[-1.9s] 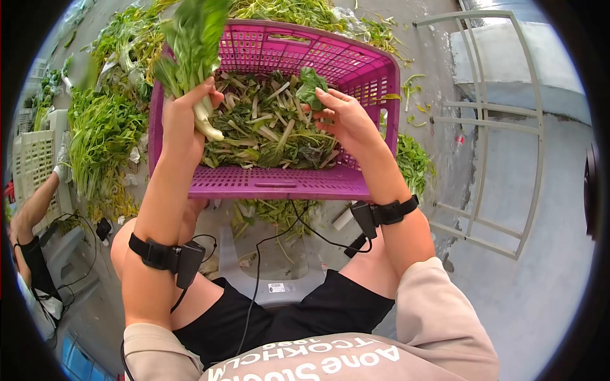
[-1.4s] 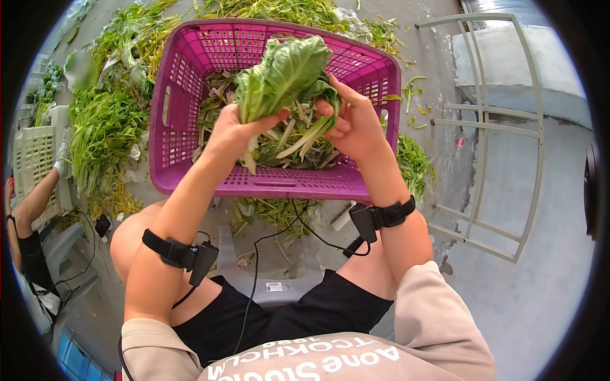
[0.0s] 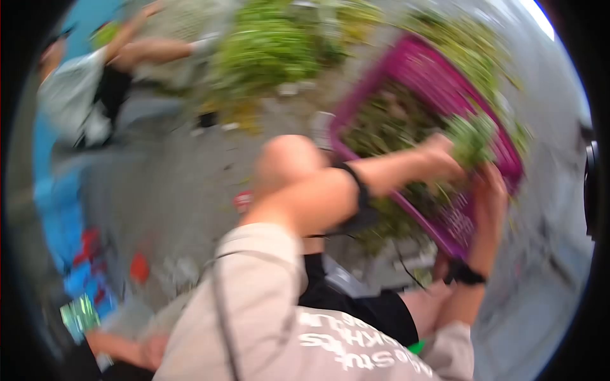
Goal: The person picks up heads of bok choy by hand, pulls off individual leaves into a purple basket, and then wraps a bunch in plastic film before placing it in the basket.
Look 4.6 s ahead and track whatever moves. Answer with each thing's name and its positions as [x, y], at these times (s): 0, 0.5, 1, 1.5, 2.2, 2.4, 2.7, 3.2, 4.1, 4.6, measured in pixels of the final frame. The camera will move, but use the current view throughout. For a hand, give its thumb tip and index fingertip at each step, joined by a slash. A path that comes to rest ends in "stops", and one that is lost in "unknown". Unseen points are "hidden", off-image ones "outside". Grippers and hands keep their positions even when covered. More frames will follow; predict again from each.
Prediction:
bunch of bok choy: [467, 141] [442, 95] [420, 85] [421, 85] [408, 88] [411, 90] [418, 97] [429, 106] [413, 91] [411, 93]
bok choy leaf: hidden hidden hidden hidden [442, 115] [446, 130] [465, 135] [444, 107] [427, 91] [425, 94]
left hand: [461, 180]/[460, 171] [450, 111]/[447, 105] [430, 98]/[428, 96] [430, 97]/[428, 95] [420, 99]/[417, 99] [422, 103]/[415, 101] [428, 107]/[426, 109] [432, 108]/[438, 116] [423, 97]/[420, 96] [422, 102]/[418, 100]
right hand: [488, 166]/[484, 158] [479, 168]/[474, 166] [413, 167]/[413, 163] [402, 172]/[404, 170] [454, 128]/[451, 124] [468, 129]/[464, 125] [482, 129]/[480, 124] [441, 144]/[441, 116] [400, 173]/[398, 168] [419, 158]/[418, 149]

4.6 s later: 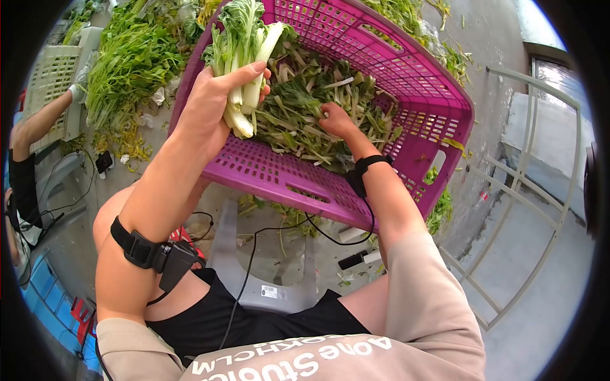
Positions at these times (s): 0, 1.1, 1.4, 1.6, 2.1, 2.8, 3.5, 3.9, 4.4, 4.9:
bunch of bok choy: [240, 59] [288, 70] [306, 89] [314, 93] [337, 141] [310, 102] [325, 98] [305, 105] [315, 104] [308, 74]
bok choy leaf: hidden [422, 88] [414, 112] [382, 110] [345, 154] hidden hidden hidden hidden hidden
clear plastic film: hidden hidden hidden hidden hidden hidden hidden hidden [430, 264] [390, 208]
left hand: [260, 64]/[262, 61] [305, 116]/[301, 96] [317, 128]/[317, 109] [325, 134]/[328, 117] [336, 174]/[342, 154] [306, 131]/[305, 116] [327, 125]/[327, 109] [311, 127]/[313, 113] [328, 129]/[327, 110] [328, 119]/[325, 100]
right hand: [322, 120]/[320, 108] [401, 130]/[415, 106] [400, 144]/[390, 126] [368, 140]/[360, 137] [372, 195]/[373, 172] [413, 250]/[410, 252] [415, 261]/[412, 261] [408, 247]/[406, 247] [426, 264]/[425, 265] [421, 220]/[422, 204]

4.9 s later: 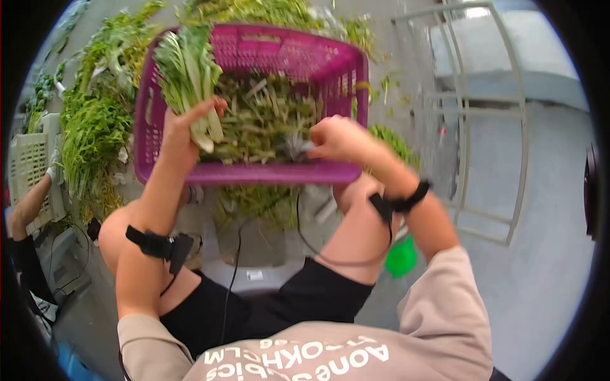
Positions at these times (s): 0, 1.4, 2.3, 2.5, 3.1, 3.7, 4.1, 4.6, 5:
bunch of bok choy: [192, 81] [266, 90] [226, 232] [226, 231] [210, 213] [207, 215] [194, 209] [191, 201] [228, 210]
clear plastic film: [299, 147] [292, 151] [283, 264] [284, 263] [272, 240] [283, 230] [268, 218] [273, 243] [281, 229]
left hand: [210, 99]/[210, 92] [273, 157]/[269, 139] [260, 269]/[253, 253] [261, 263]/[254, 245] [253, 248]/[243, 233] [245, 246]/[234, 218] [224, 235]/[220, 214] [227, 224]/[217, 208] [261, 241]/[252, 222]
right hand: [331, 143]/[327, 132] [294, 152]/[286, 123] [303, 273]/[300, 243] [294, 263]/[288, 229] [285, 238]/[282, 216] [334, 207]/[316, 207] [261, 248]/[258, 239] [282, 241]/[284, 238] [281, 236]/[287, 233]

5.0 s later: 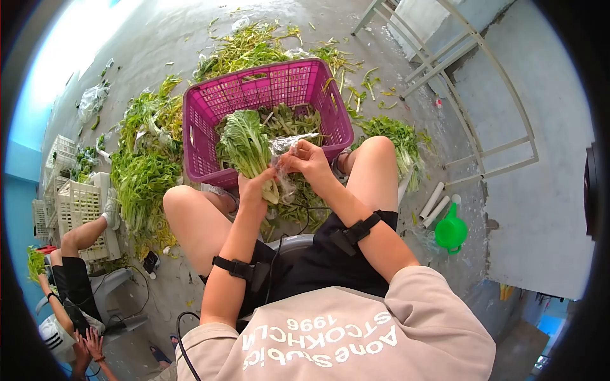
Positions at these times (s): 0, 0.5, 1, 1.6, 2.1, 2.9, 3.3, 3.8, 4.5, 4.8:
bunch of bok choy: [249, 150] [251, 150] [246, 152] [245, 150] [234, 147] [241, 160] [245, 153] [256, 149] stops
clear plastic film: [285, 155] [286, 158] [287, 155] [285, 155] [275, 166] [309, 133] [303, 141] [189, 179] [329, 83] [435, 175]
left hand: [274, 169]/[267, 159] [274, 167]/[268, 158] [267, 164]/[264, 153] [266, 165]/[264, 156] [256, 161]/[250, 155] [250, 158]/[250, 156] [258, 161]/[257, 160] [270, 167]/[268, 166] stops
right hand: [285, 157]/[290, 156] [284, 158]/[286, 155] [291, 160]/[287, 154] [291, 161]/[284, 154] [284, 161]/[281, 166] [307, 146]/[306, 149] [307, 146]/[306, 148] [193, 209]/[202, 193] [352, 82]/[351, 83] [435, 157]/[438, 166]

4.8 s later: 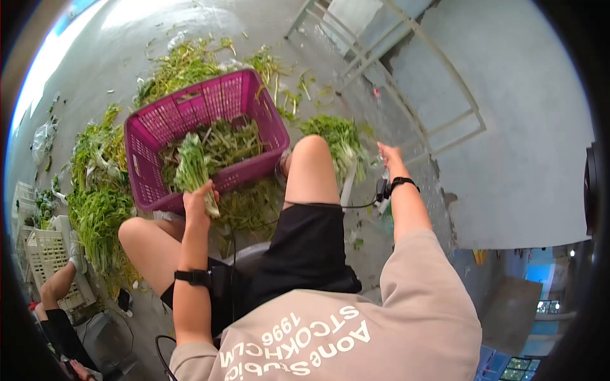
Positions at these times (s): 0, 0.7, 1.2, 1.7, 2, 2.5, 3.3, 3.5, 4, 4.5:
bunch of bok choy: [195, 170] [168, 173] [180, 166] [180, 169] [170, 173] [163, 169] [187, 173] [191, 173] [179, 183] [169, 189]
clear plastic film: [379, 162] [223, 154] [216, 160] [216, 170] [213, 179] [209, 171] [224, 164] [230, 164] [227, 160] [223, 167]
left hand: [211, 183]/[208, 183] [190, 184]/[187, 177] [207, 185]/[201, 175] [203, 184]/[199, 177] [194, 182]/[190, 177] [192, 180]/[186, 178] [218, 192]/[210, 192] [220, 193]/[212, 192] [203, 194]/[197, 191] [194, 197]/[187, 192]
right hand: [376, 145]/[381, 152] [231, 156]/[233, 154] [228, 171]/[222, 162] [227, 184]/[227, 186] [231, 178]/[228, 180] [229, 188]/[227, 192] [228, 178]/[233, 176] [229, 174]/[235, 172] [238, 170]/[243, 169] [249, 169]/[250, 167]

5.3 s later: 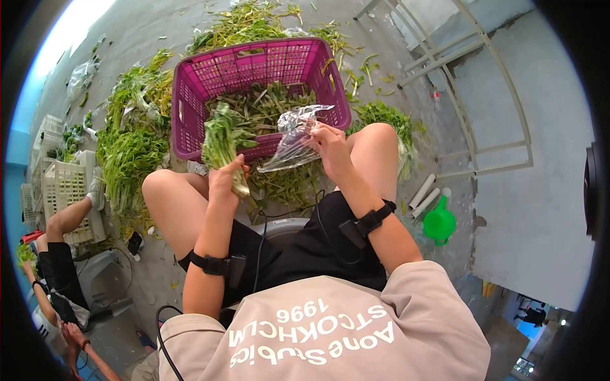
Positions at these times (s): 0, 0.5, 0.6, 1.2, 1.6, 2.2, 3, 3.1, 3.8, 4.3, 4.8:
bunch of bok choy: [224, 145] [239, 117] [242, 118] [225, 118] [226, 117] [250, 117] [220, 112] [222, 114] [240, 121] [253, 121] [260, 118]
clear plastic film: [295, 138] [287, 140] [287, 142] [264, 151] [288, 129] [288, 143] [296, 123] [297, 124] [293, 151] [271, 173] [274, 172]
left hand: [242, 157]/[238, 156] [253, 132]/[251, 126] [257, 134]/[255, 127] [248, 139]/[244, 128] [251, 140]/[244, 135] [269, 148]/[263, 136] [249, 136]/[241, 126] [248, 136]/[242, 127] [258, 139]/[258, 133] [253, 140]/[268, 137] [246, 136]/[267, 130]
right hand: [313, 131]/[312, 136] [311, 158]/[313, 166] [311, 162]/[311, 169] [281, 139]/[274, 133] [293, 126]/[289, 130] [289, 131]/[287, 138] [288, 147]/[294, 145] [289, 148]/[293, 149] [302, 118]/[300, 130] [246, 148]/[256, 154] [247, 161]/[256, 148]

